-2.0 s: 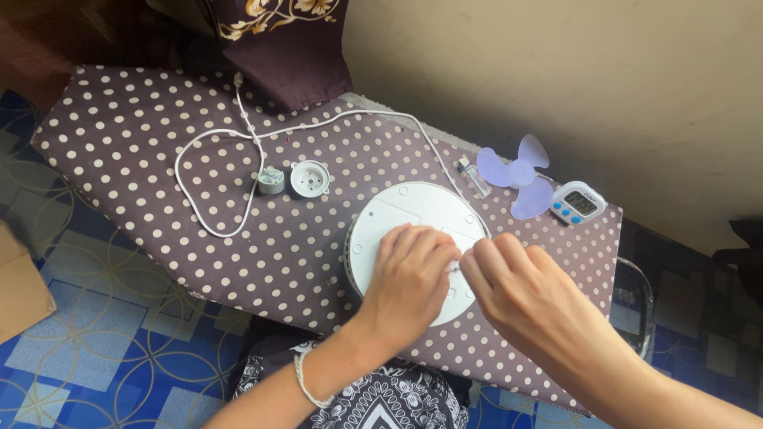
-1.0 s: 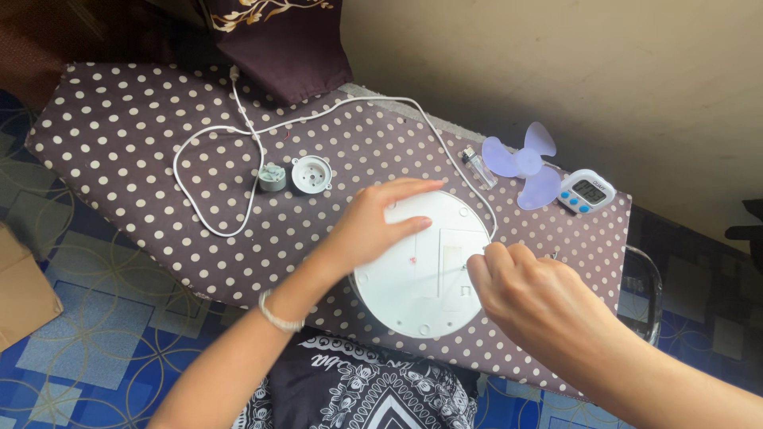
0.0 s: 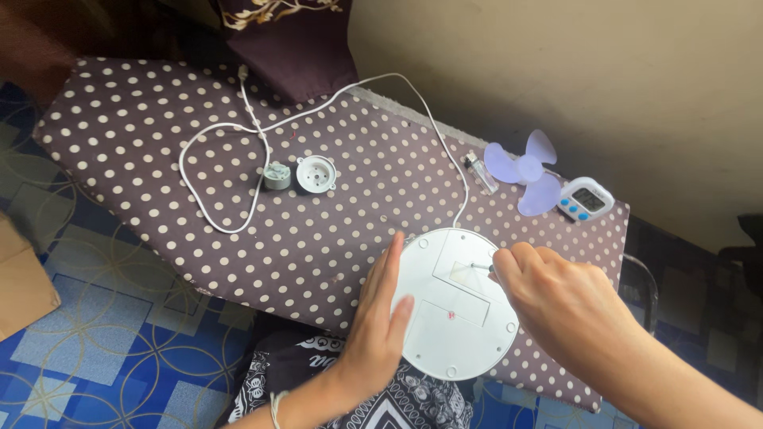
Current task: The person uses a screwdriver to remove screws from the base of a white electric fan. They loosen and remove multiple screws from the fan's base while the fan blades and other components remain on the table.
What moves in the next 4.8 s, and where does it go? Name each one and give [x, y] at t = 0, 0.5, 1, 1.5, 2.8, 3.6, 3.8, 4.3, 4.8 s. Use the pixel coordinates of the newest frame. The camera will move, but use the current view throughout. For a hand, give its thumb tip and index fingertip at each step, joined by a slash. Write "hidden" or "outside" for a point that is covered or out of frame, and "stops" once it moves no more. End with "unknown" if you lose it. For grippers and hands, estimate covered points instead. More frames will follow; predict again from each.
white round electric fan base: [453, 304] [435, 270] [431, 263] [432, 260] [433, 268] [435, 269] [435, 270] [435, 266] [451, 285]
small dark-handled screwdriver: [491, 268] [492, 254] [486, 254] [486, 249] [491, 254] [500, 261] [499, 259] [495, 248] [486, 245]
left hand: [408, 301]/[390, 241] [415, 209]/[445, 196] [426, 198]/[457, 194] [425, 192]/[457, 190] [417, 202]/[447, 198] [418, 202]/[449, 198] [418, 202]/[448, 198] [412, 203]/[441, 196] [411, 301]/[401, 248]
right hand: [526, 292]/[517, 277] [523, 269]/[516, 258] [523, 272]/[506, 260] [523, 268]/[515, 259] [533, 276]/[512, 260] [515, 279]/[536, 272] [508, 276]/[536, 272] [493, 261]/[523, 261] [483, 250]/[523, 260]

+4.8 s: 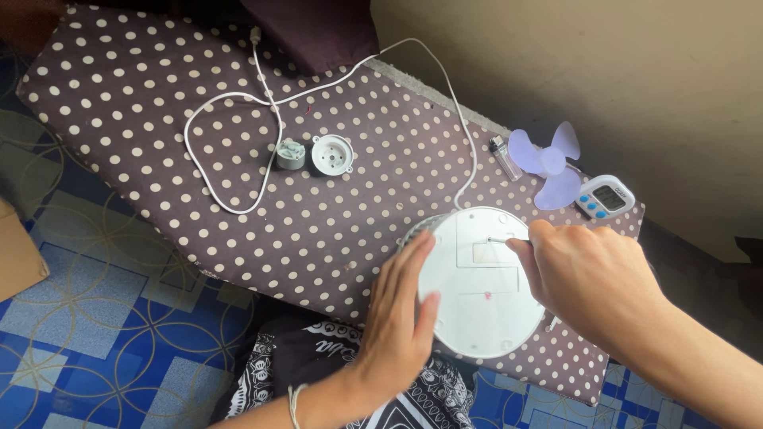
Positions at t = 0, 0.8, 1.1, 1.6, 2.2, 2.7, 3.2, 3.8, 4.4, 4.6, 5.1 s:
white round electric fan base: [477, 282] [494, 283] [488, 282] [495, 254] [486, 235] [484, 231] [472, 214] [469, 223] [469, 234] [463, 235] [466, 258]
small dark-handled screwdriver: [513, 242] [510, 252] [507, 254] [488, 256] [488, 259] [493, 260] [495, 256] [527, 242] [530, 245] [528, 245] [515, 233]
left hand: [432, 296]/[425, 241] [513, 210]/[535, 189] [521, 218]/[539, 220] [459, 193]/[481, 181] [492, 173]/[498, 141] [500, 174]/[523, 161] [419, 171]/[436, 143] [434, 281]/[400, 226] [490, 179]/[505, 137] [481, 179]/[495, 161] [415, 227]/[419, 191]
right hand: [511, 246]/[551, 259] [511, 258]/[545, 260] [508, 264]/[542, 268] [484, 266]/[522, 270] [486, 273]/[518, 275] [490, 268]/[522, 273] [493, 263]/[528, 273] [530, 245]/[564, 259] [529, 247]/[563, 257] [528, 247]/[560, 255] [513, 238]/[546, 247]

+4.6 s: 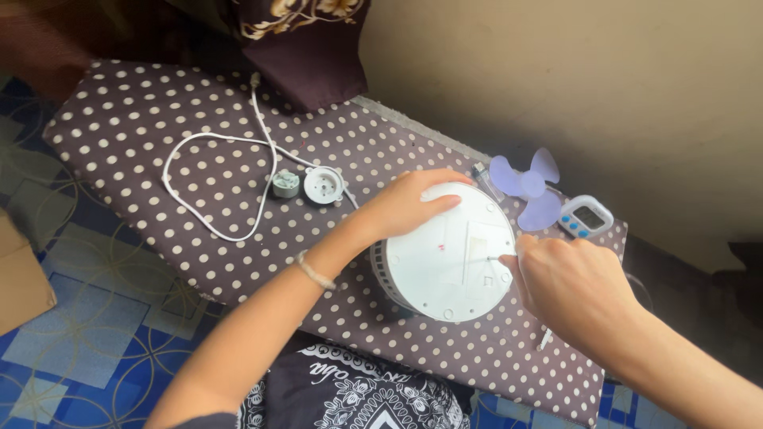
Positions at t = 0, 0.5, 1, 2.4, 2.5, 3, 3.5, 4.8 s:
white round electric fan base: [445, 251] [446, 271] [447, 274] [446, 275] [448, 277] [453, 280] [462, 277] [458, 273]
small dark-handled screwdriver: [504, 259] [492, 247] [490, 244] [497, 236] [501, 234] [501, 236] [494, 224] [487, 238]
left hand: [457, 199]/[471, 183] [398, 244]/[401, 211] [438, 222]/[443, 186] [489, 245]/[483, 231] [491, 245]/[480, 233] [496, 248]/[481, 237] [485, 242]/[484, 228] [482, 246]/[482, 234]
right hand: [504, 260]/[535, 266] [489, 252]/[521, 260] [487, 248]/[522, 262] [492, 246]/[520, 234] [510, 254]/[520, 218] [511, 247]/[510, 227] [486, 228]/[505, 222] [473, 230]/[491, 231]

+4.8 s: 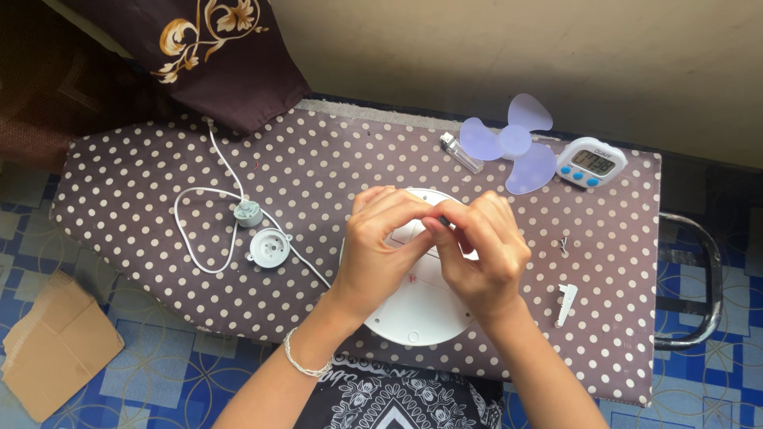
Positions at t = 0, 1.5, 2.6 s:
small dark-handled screwdriver: [442, 220] [449, 210] [398, 228]
left hand: [442, 229]/[437, 216] [439, 226]/[441, 206] [390, 239]/[385, 226]
right hand: [425, 214]/[440, 212] [432, 211]/[455, 205] [466, 258]/[480, 238]

